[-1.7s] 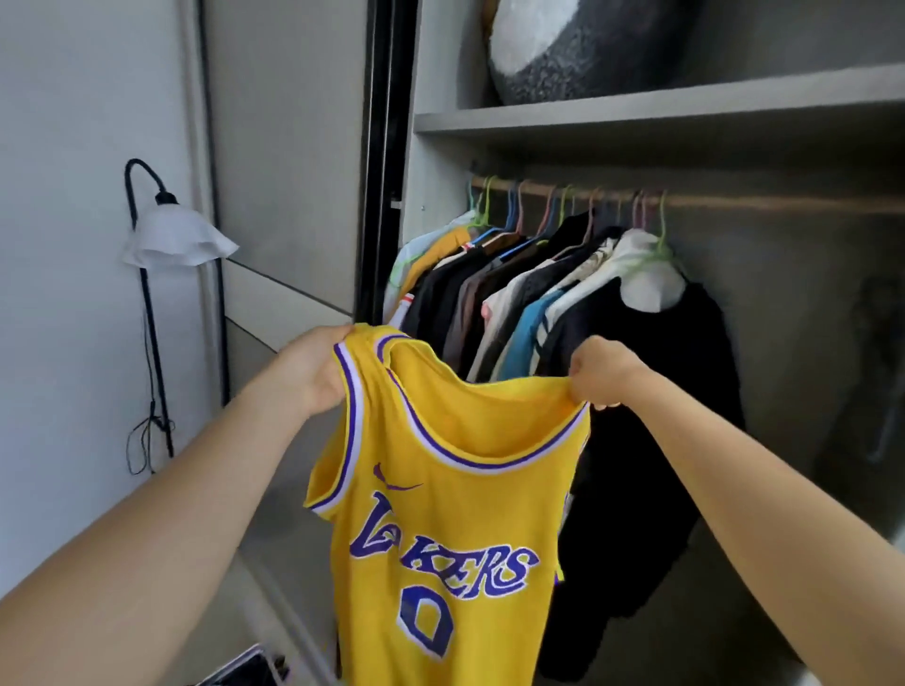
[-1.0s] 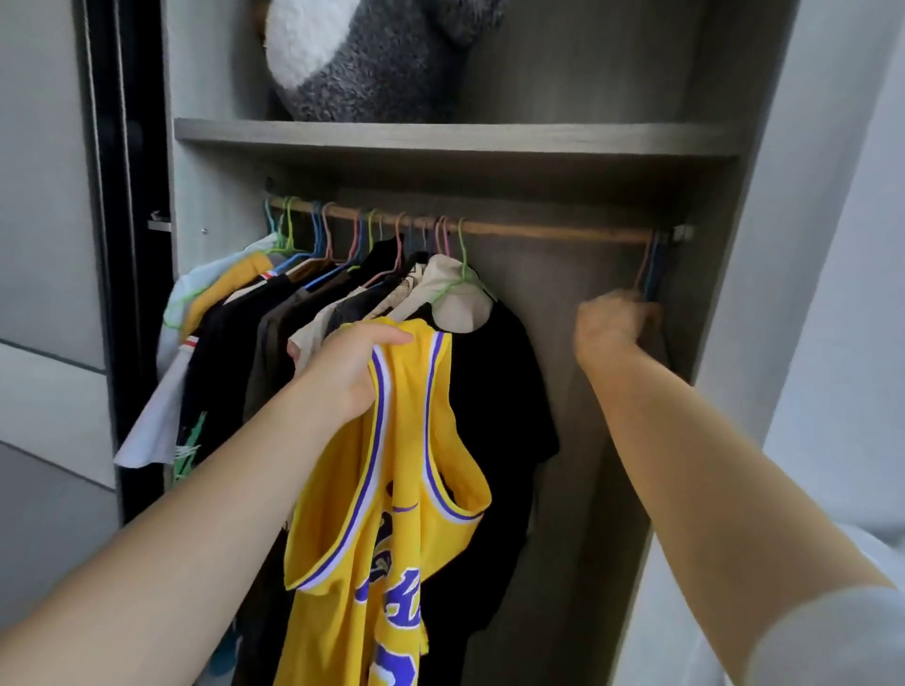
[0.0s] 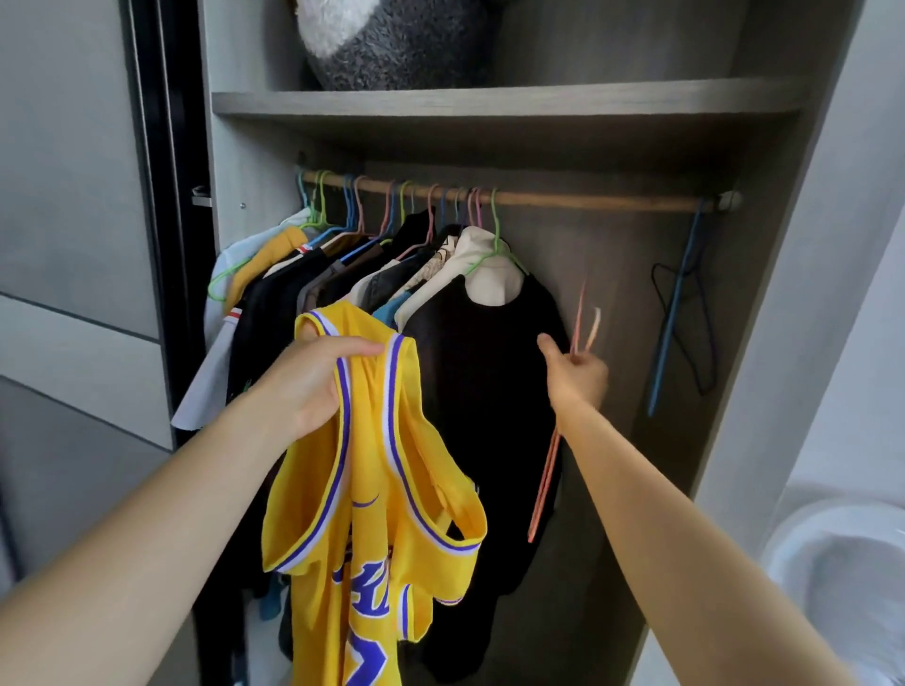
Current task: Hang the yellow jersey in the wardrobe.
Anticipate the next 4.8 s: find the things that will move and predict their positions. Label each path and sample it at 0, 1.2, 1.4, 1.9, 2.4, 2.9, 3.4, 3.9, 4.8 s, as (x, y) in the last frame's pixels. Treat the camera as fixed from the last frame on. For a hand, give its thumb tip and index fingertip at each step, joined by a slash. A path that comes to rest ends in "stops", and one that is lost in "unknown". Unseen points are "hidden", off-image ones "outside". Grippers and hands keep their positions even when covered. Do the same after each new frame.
yellow Lakers jersey: (368, 502) outside outside outside outside outside outside (518, 567) (512, 393)
pink clothes hanger: (563, 396) (281, 400) (225, 514) (166, 554) (68, 580) (82, 559) (130, 562) (458, 396) (525, 238)
left hand: (389, 346)/(371, 319) (141, 411)/(166, 404) outside outside outside outside (66, 544)/(44, 575) (440, 459)/(451, 482) (425, 321)/(424, 287)
right hand: (548, 335)/(552, 363) (324, 400)/(332, 441) (276, 494)/(303, 529) (164, 516)/(225, 538) (64, 508)/(101, 551) (128, 543)/(139, 537) (203, 588)/(208, 605) (448, 347)/(433, 367) (489, 250)/(496, 267)

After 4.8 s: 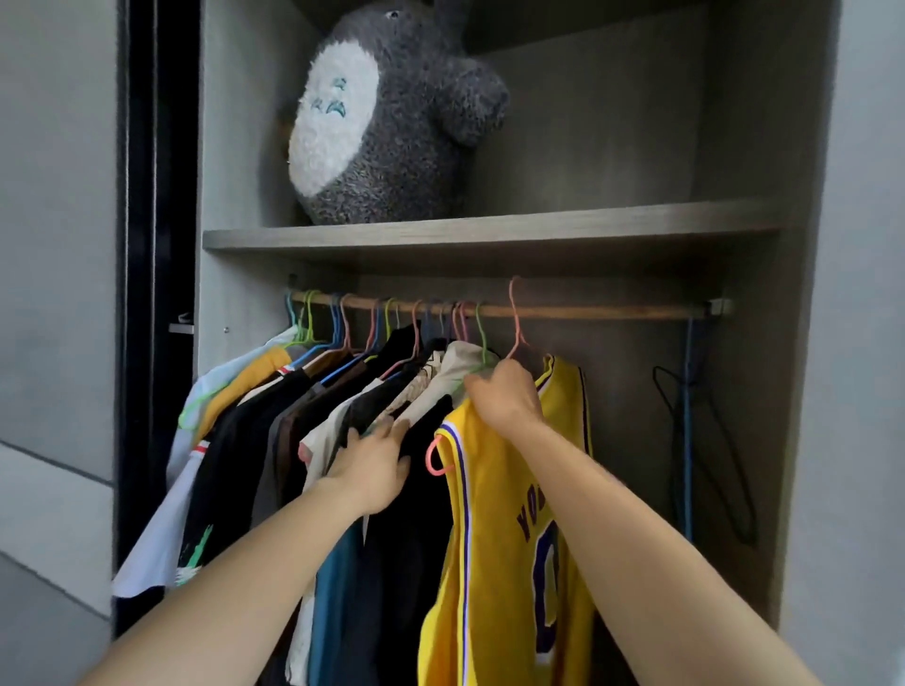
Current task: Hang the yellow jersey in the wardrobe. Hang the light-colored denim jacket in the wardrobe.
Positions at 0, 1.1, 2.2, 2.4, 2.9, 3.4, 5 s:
pink clothes hanger: (509, 361) (488, 360) hidden hidden hidden hidden hidden
left hand: (406, 455)/(406, 413) (288, 534)/(283, 481) unknown
right hand: (472, 374)/(482, 390) (356, 432)/(367, 412) unknown

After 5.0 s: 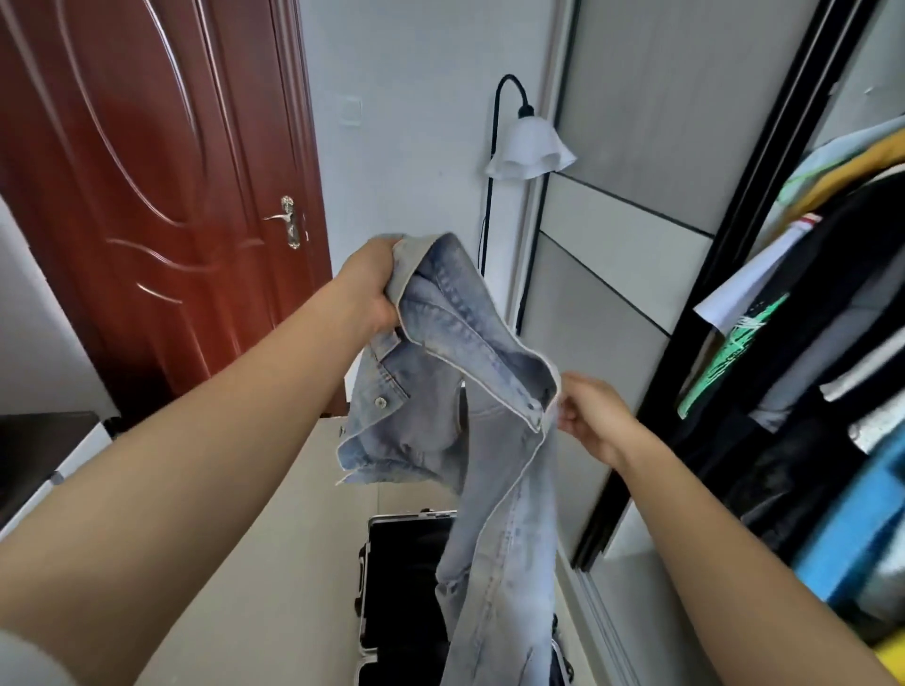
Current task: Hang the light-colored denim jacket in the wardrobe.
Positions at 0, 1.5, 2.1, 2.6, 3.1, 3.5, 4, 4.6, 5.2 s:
light blue denim jacket: (460, 424) (477, 408) (468, 497) (474, 391) (531, 405) (484, 508) (532, 548) (726, 520) outside
left hand: (414, 256)/(426, 258) (379, 453)/(394, 442) (514, 292)/(504, 306) (357, 488)/(368, 484) (390, 373)/(415, 390) (469, 296)/(484, 323) (510, 406)/(504, 422) (790, 344)/(775, 346) outside
right hand: (552, 399)/(550, 392) (559, 227)/(547, 219) (465, 427)/(470, 387) (500, 306)/(501, 281) (636, 346)/(625, 319) (548, 452)/(584, 329) (579, 321)/(597, 327) outside unknown

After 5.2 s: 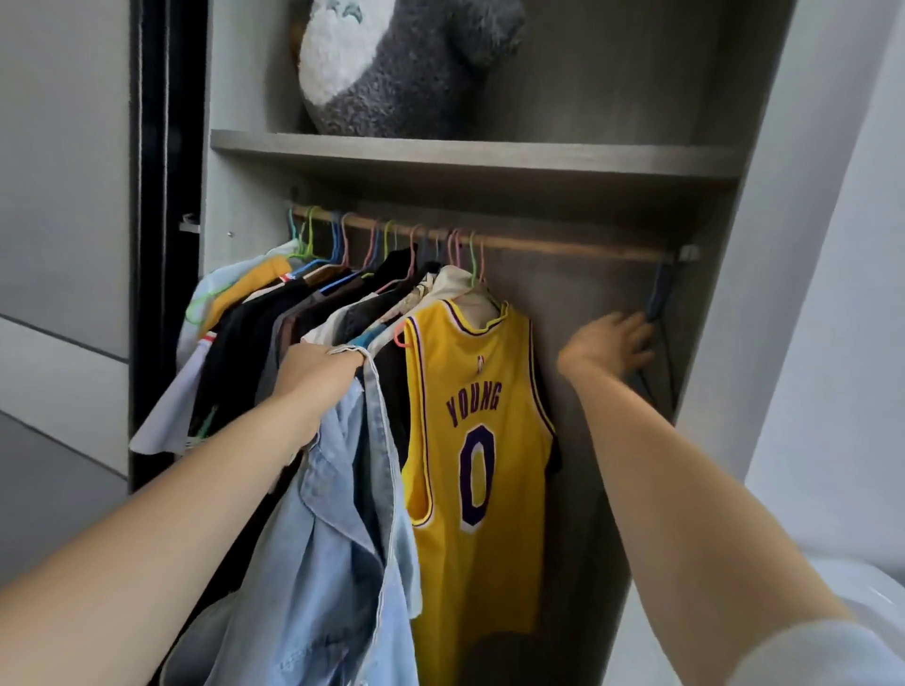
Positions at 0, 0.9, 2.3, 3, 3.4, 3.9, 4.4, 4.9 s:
light blue denim jacket: (325, 545) (300, 537) outside outside outside outside outside outside
blue clothes hanger: (655, 311) (570, 318) (482, 483) outside outside outside outside outside
left hand: (355, 351)/(346, 363) (351, 361)/(344, 371) (254, 476)/(235, 496) (19, 583)/outside outside outside outside outside
right hand: (592, 339)/(624, 318) (571, 338)/(580, 337) (519, 451)/(502, 471) (191, 638)/(245, 676) (55, 647)/(109, 661) outside outside outside

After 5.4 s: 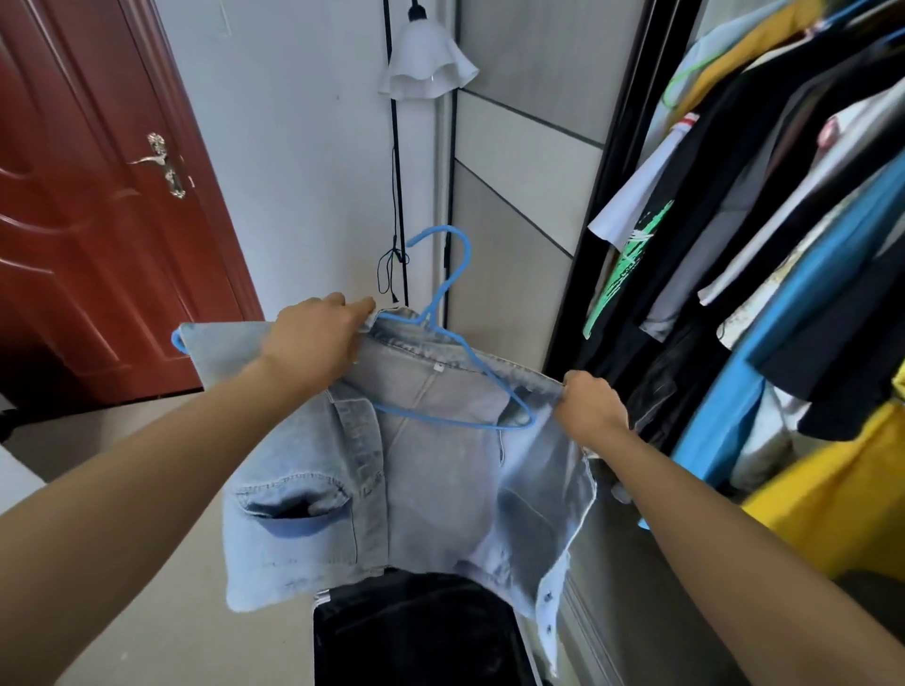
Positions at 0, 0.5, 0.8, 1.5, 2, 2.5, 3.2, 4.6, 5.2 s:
light blue denim jacket: (410, 460) (399, 476) (413, 478) (410, 466) (414, 457) (437, 450) (520, 464) outside outside
blue clothes hanger: (417, 354) (420, 348) (414, 350) (411, 343) (469, 295) (487, 283) (582, 315) outside outside
left hand: (350, 326)/(360, 305) (346, 341)/(359, 331) (340, 356)/(352, 352) (347, 366)/(353, 374) (316, 326)/(314, 284) (353, 268)/(345, 257) (511, 327)/(530, 294) outside outside
right hand: (566, 402)/(568, 397) (436, 391)/(444, 377) (484, 408)/(494, 378) (471, 408)/(465, 411) (528, 293)/(558, 316) (601, 344)/(614, 344) (624, 314)/(637, 315) outside outside

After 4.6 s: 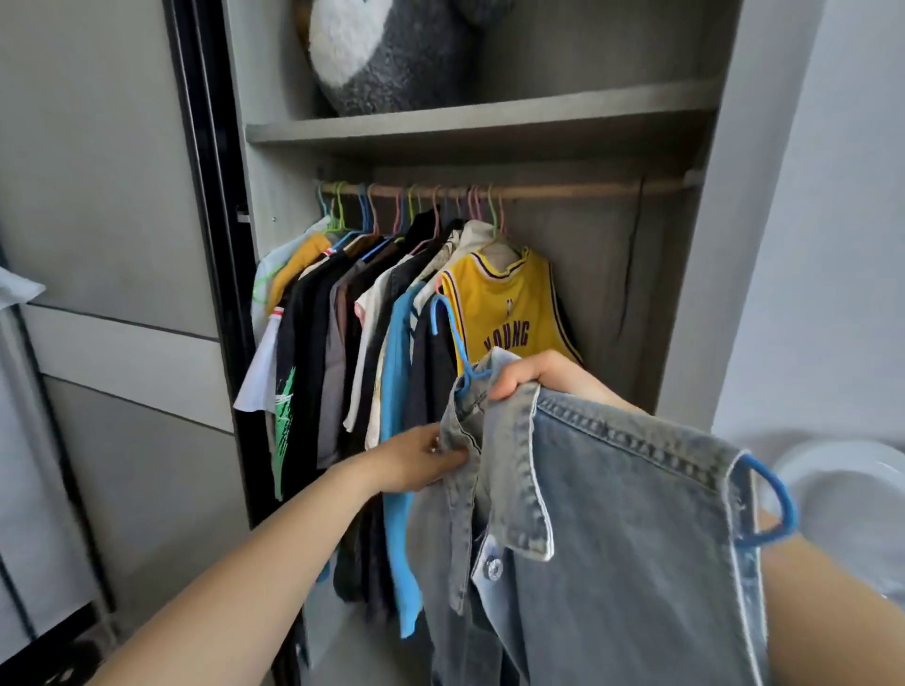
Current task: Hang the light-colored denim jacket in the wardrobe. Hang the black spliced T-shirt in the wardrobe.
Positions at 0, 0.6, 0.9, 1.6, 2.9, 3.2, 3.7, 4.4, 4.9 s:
light blue denim jacket: (594, 537) (534, 425) (511, 364) (514, 365) hidden hidden hidden hidden hidden
blue clothes hanger: (481, 389) (537, 290) (535, 241) (521, 244) hidden hidden hidden hidden hidden
left hand: (471, 454)/(471, 442) (461, 320)/(464, 283) (460, 288)/(463, 257) (433, 291)/(453, 271) outside outside outside outside outside
right hand: (478, 396)/(484, 401) (524, 295)/(526, 294) (517, 254)/(519, 247) (501, 261)/(512, 256) outside outside outside outside outside

